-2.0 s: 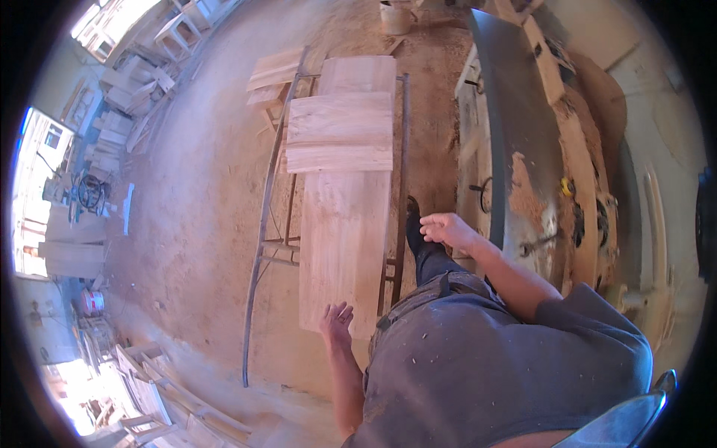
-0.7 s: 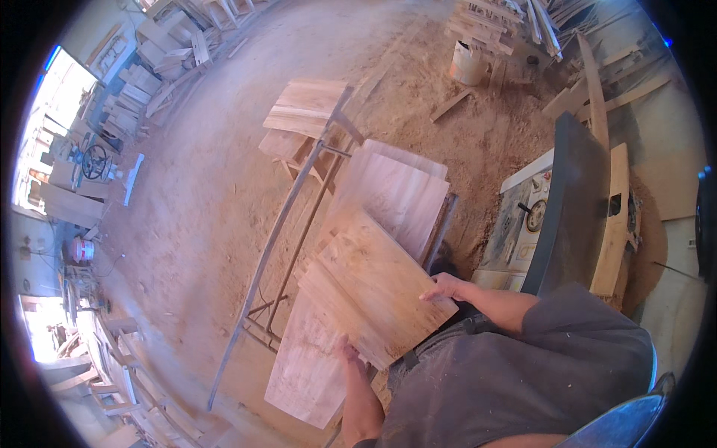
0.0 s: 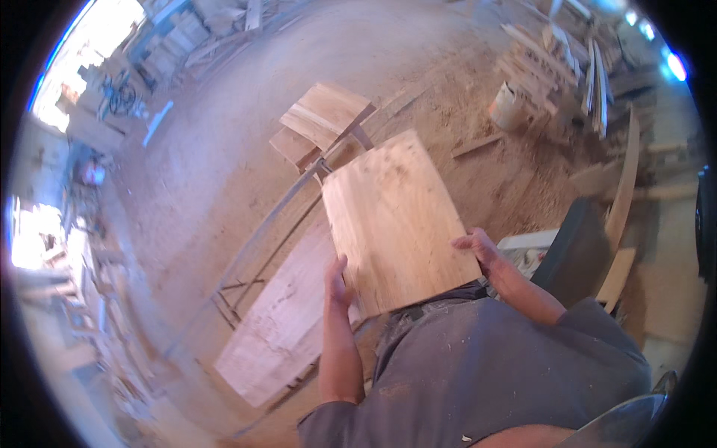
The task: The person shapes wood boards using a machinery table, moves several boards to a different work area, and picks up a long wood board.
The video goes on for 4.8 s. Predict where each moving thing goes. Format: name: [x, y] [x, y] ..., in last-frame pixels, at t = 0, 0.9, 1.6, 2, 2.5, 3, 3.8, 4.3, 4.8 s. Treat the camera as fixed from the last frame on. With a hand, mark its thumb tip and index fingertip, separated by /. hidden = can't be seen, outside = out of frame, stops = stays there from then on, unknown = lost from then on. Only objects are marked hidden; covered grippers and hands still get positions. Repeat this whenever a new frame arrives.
short square wood board: [398, 224] [326, 113] [326, 104] stops
long knotty wood board: [297, 291] [297, 291] [316, 301] [310, 289] [313, 293] [318, 288] [313, 272] [284, 210] [304, 237]
left hand: [342, 259]/[350, 253] [381, 268]/[353, 271] [377, 266]/[380, 270] [377, 260]/[384, 270] [382, 266]/[389, 269] [393, 251]/[398, 268] [400, 225]/[406, 252] [378, 124]/[373, 148] [345, 124]/[334, 172]
right hand: [451, 243]/[443, 240] [386, 122]/[385, 118] [347, 188]/[338, 184] [350, 184]/[341, 178] [356, 188]/[345, 184] [355, 186]/[352, 180] [338, 176]/[346, 168] [304, 100]/[306, 91] [392, 86]/[385, 80]

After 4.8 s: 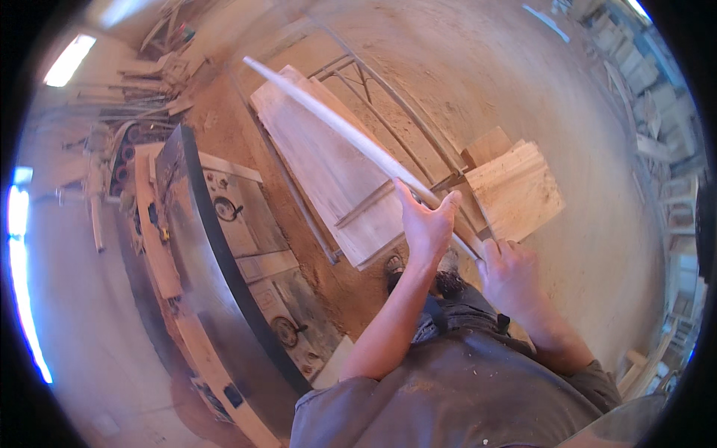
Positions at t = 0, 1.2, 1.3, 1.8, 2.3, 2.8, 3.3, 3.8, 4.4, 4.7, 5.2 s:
long knotty wood board: [370, 149] [355, 185] [357, 181] [367, 183] [435, 189] [531, 214] [538, 210] [547, 200] [560, 196] [559, 189] [556, 185]
left hand: [444, 195]/[396, 176] [334, 241]/[331, 234] [329, 232]/[328, 229] [323, 220]/[324, 227] [362, 206]/[367, 208] [469, 204]/[466, 207] [488, 179]/[474, 156] [482, 193]/[478, 178] [489, 189]/[483, 169] [485, 187]/[484, 171] [486, 199]/[487, 183]
right hand: [481, 262]/[490, 255] [430, 228]/[437, 219] [422, 211]/[427, 198] [401, 191]/[405, 188] [460, 213]/[460, 219] [514, 272]/[510, 280] [515, 259]/[517, 263] [513, 246]/[528, 246] [521, 245]/[536, 242] [521, 245]/[537, 242] [532, 244]/[544, 237]

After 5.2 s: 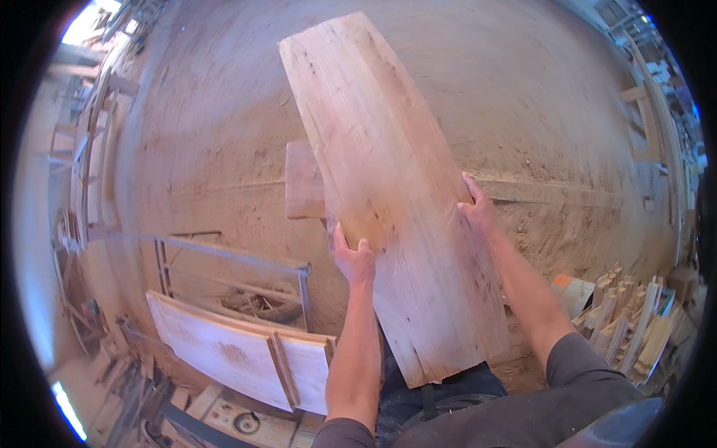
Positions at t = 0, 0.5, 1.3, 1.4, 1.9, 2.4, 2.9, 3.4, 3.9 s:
long knotty wood board: [392, 196] [409, 258] outside outside outside outside outside outside hidden
medium rectangular wood board: [222, 352] [222, 352] [227, 334] [225, 339] [230, 395] [261, 409] [224, 427] outside outside
left hand: [362, 242]/[344, 223] [410, 274]/[381, 261] [294, 387]/[296, 384] [292, 387]/[296, 385] outside outside outside outside outside
right hand: [461, 204]/[464, 175] [491, 180]/[488, 179] [295, 332]/[277, 306] [298, 338]/[280, 313] [326, 420]/[318, 397] [276, 411]/[274, 399] outside/[258, 445] outside outside

